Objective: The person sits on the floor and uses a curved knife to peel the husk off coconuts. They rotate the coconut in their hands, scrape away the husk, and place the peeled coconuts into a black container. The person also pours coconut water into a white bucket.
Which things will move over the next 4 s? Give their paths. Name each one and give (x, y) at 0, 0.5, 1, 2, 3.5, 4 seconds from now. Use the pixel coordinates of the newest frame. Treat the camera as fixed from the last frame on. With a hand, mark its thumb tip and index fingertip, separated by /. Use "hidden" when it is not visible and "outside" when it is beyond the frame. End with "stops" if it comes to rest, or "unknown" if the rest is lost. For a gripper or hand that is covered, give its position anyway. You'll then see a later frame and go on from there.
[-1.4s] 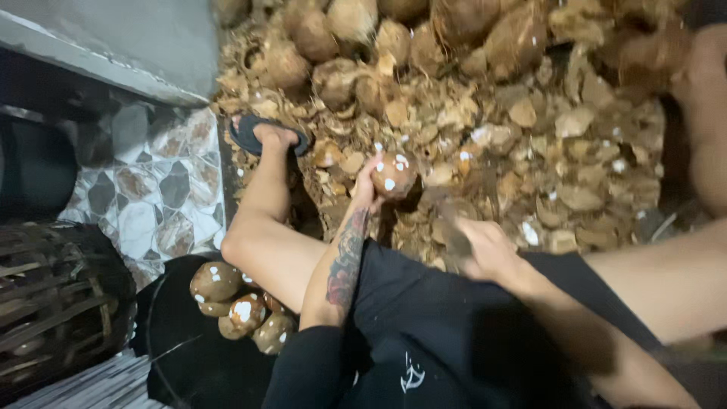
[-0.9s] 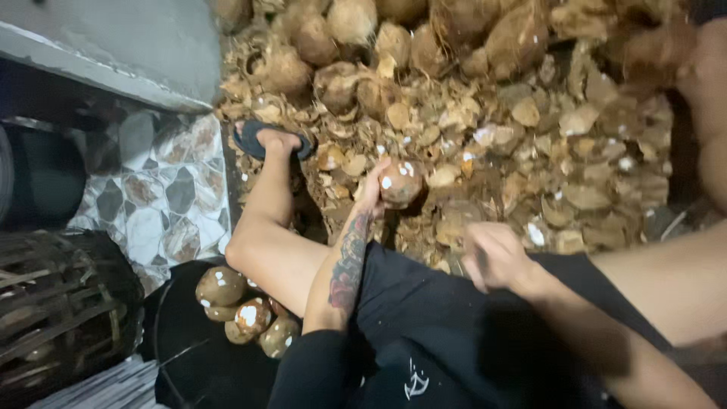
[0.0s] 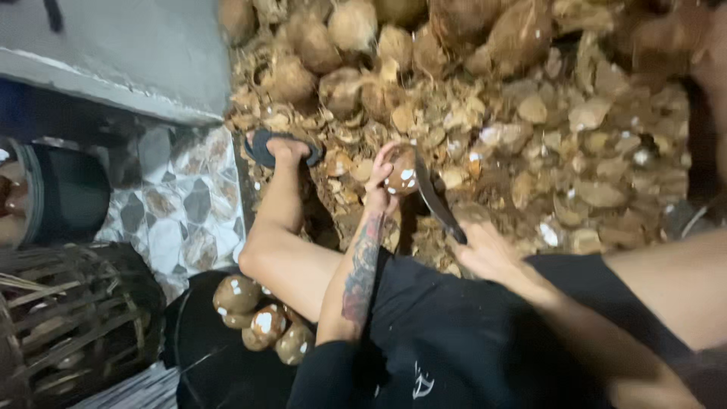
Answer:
brown shelled coconut with white patches: (402, 169) (398, 162) (407, 172) (408, 177) (396, 165) (408, 184)
curved knife with dark handle: (435, 202) (454, 208) (465, 207) (478, 230) (427, 220) (504, 157)
left hand: (391, 162)/(397, 136) (389, 155)/(395, 144) (396, 167)/(411, 157) (394, 162)/(403, 149) (389, 166)/(388, 138) (386, 160)/(404, 161)
right hand: (447, 248)/(458, 253) (469, 280)/(466, 293) (470, 256)/(477, 259) (470, 255)/(475, 265) (428, 269)/(429, 267) (470, 260)/(474, 249)

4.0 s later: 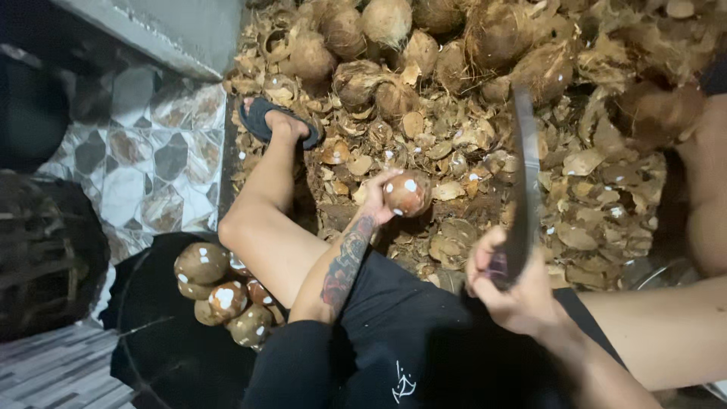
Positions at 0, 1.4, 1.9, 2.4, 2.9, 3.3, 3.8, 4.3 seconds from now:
brown shelled coconut with white patches: (408, 194) (409, 175) (406, 173) (403, 184) (412, 179) (403, 175) (396, 165) (408, 166)
curved knife with dark handle: (525, 187) (497, 195) (452, 226) (473, 237) (446, 209) (465, 216) (466, 196) (476, 178)
left hand: (393, 166)/(408, 172) (387, 156)/(407, 153) (394, 160)/(405, 155) (387, 156)/(401, 159) (404, 157)/(413, 162) (386, 161)/(403, 153) (376, 151)/(392, 151) (387, 152)/(405, 151)
right hand: (472, 280)/(479, 269) (451, 254)/(459, 261) (451, 267)/(458, 274) (457, 273)/(461, 273) (441, 264)/(443, 254) (441, 296)/(452, 294) (468, 250)/(469, 247) (471, 226)/(484, 214)

